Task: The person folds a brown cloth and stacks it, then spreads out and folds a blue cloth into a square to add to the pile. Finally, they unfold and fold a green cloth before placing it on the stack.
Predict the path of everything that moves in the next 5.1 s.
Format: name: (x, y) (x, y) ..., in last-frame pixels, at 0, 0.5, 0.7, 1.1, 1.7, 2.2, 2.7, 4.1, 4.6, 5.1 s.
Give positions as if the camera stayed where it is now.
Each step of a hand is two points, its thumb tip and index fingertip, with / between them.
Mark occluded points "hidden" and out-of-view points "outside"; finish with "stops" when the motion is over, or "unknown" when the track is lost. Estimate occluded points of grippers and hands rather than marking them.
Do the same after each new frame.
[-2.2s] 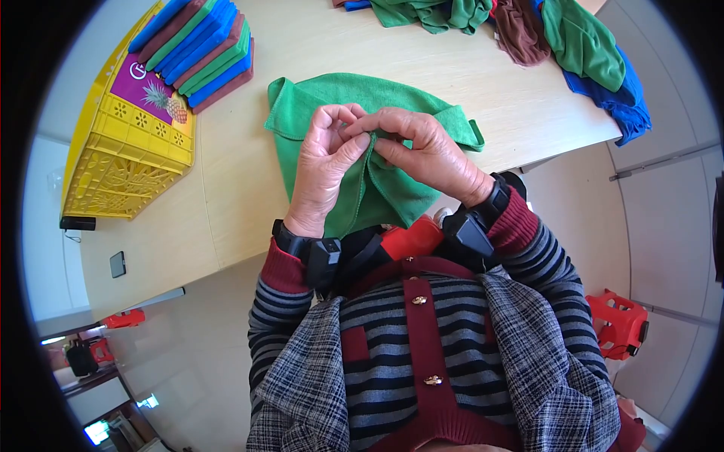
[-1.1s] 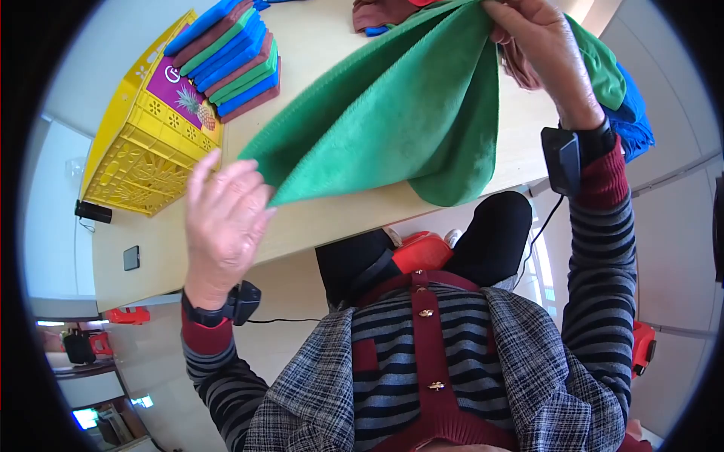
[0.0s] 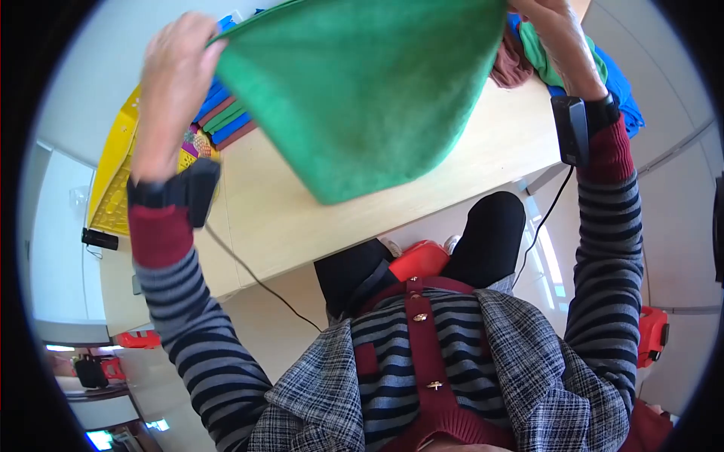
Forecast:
green cloth: (368, 90) (384, 126) (377, 138) (367, 146) (364, 147) (344, 147) (328, 129) (369, 162) (374, 154) (372, 165)
left hand: (214, 42)/(212, 33) (269, 141)/(272, 127) (337, 217)/(338, 198) (323, 218)/(319, 207) (306, 208)/(304, 202) (277, 195)/(276, 188) (172, 143)/(169, 125) (297, 251)/(297, 244) (351, 207)/(340, 178) (331, 208)/(318, 177)
right hand: outside (381, 201)/(376, 194) (358, 219)/(357, 213) (420, 181)/(416, 172) (465, 150)/(463, 144) (469, 128)/(467, 122) (513, 34)/(505, 15) (476, 190)/(472, 183) (369, 193)/(371, 161) (448, 144)/(459, 116)

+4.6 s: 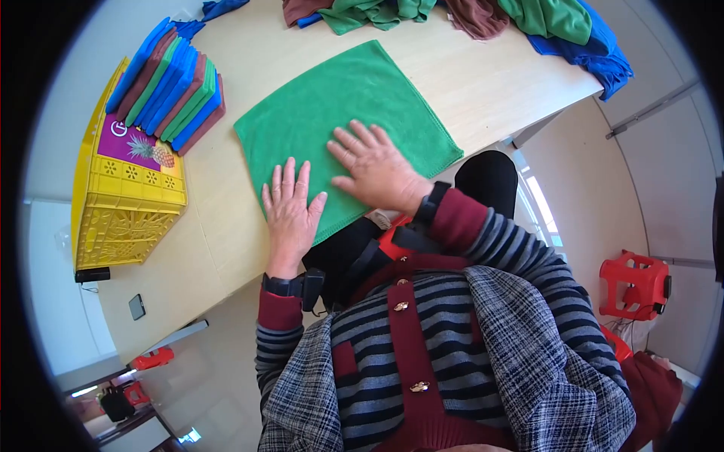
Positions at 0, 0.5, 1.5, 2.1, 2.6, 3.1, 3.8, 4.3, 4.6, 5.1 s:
green cloth: (339, 130) (338, 143) (334, 140) (336, 140) (336, 140) (330, 137) (325, 138) (327, 139) (330, 145) (322, 150)
left hand: (322, 194)/(305, 164) (299, 199)/(280, 167) (294, 126)/(279, 102) (281, 112)/(264, 97) (267, 152)/(242, 132) (310, 196)/(287, 169) (327, 225)/(301, 191) (312, 244)/(294, 213) (303, 255)/(298, 231) (254, 236)/(246, 230)
right hand: (338, 176)/(336, 138) (422, 107)/(431, 74) (328, 98)/(331, 69) (355, 67)/(359, 45) (387, 84)/(384, 53) (371, 151)/(365, 117) (372, 190)/(353, 147) (424, 183)/(409, 129) (440, 177)/(416, 144) (440, 135)/(427, 130)

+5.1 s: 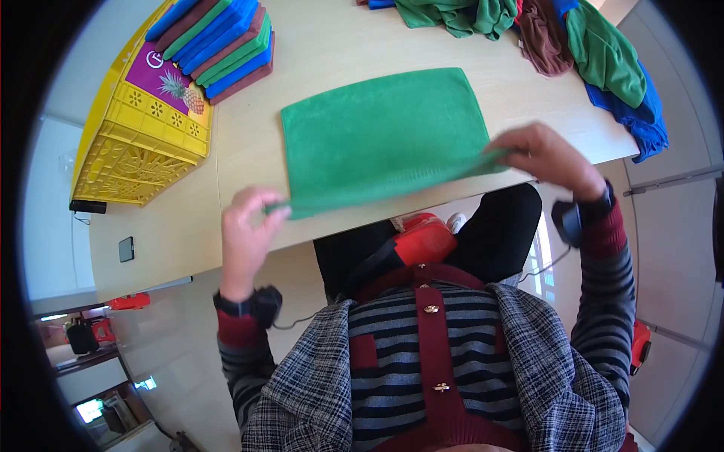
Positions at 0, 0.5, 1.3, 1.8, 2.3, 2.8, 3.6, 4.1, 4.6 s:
green cloth: (385, 141) (381, 125) (386, 131) (387, 132) (387, 132) (389, 134) stops
left hand: (284, 211)/(277, 202) (295, 125)/(289, 115) (295, 173)/(276, 148) (294, 133)/(273, 107) (295, 143)/(272, 118) (298, 165)/(275, 141) (391, 191)/(398, 163) (312, 204)/(308, 184) (359, 161)/(349, 125)
right hand: (502, 162)/(490, 152) (452, 82)/(449, 81) (484, 135)/(486, 113) (466, 96)/(470, 74) (475, 110)/(485, 86) (480, 129)/(489, 104) (412, 189)/(401, 155) (486, 175)/(482, 151) (404, 150)/(407, 114)

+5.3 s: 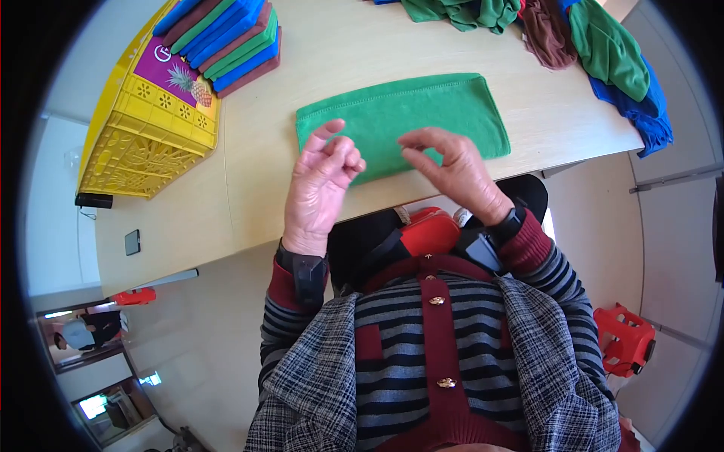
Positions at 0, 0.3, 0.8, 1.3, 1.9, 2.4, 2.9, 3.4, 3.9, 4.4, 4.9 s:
green cloth: (400, 124) (400, 124) (400, 124) (400, 124) (400, 124) (400, 124) (406, 125) (406, 129) (403, 136) (403, 155) (400, 155)
left hand: (338, 153)/(338, 116) (344, 166)/(353, 116) (333, 154)/(339, 114) (374, 155)/(358, 120) (385, 145)/(371, 109) (392, 143)/(384, 108) (385, 146)/(372, 115) (351, 148)/(329, 118) (342, 160)/(319, 131) (324, 182)/(297, 159) (323, 162)/(315, 159)
right hand: (408, 155)/(405, 142) (399, 163)/(396, 154) (408, 140)/(403, 117) (409, 136)/(410, 99) (418, 128)/(415, 89) (414, 130)/(413, 99) (393, 147)/(393, 115) (452, 115)/(462, 83) (458, 117)/(468, 87) (453, 137)/(461, 100) (398, 162)/(405, 122)

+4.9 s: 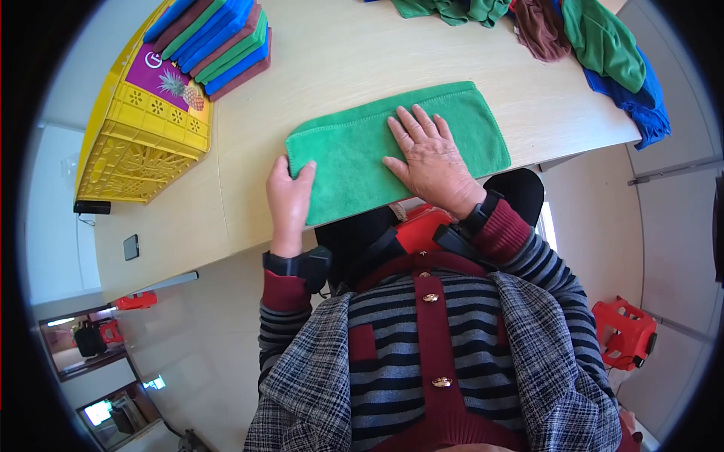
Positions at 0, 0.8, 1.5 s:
green cloth: (391, 153) (366, 138) (416, 121)
left hand: (313, 162)/(305, 159) (294, 101)/(306, 90) (445, 93)/(432, 94)
right hand: (388, 160)/(394, 119) (366, 166)/(364, 130) (405, 221)/(393, 189)

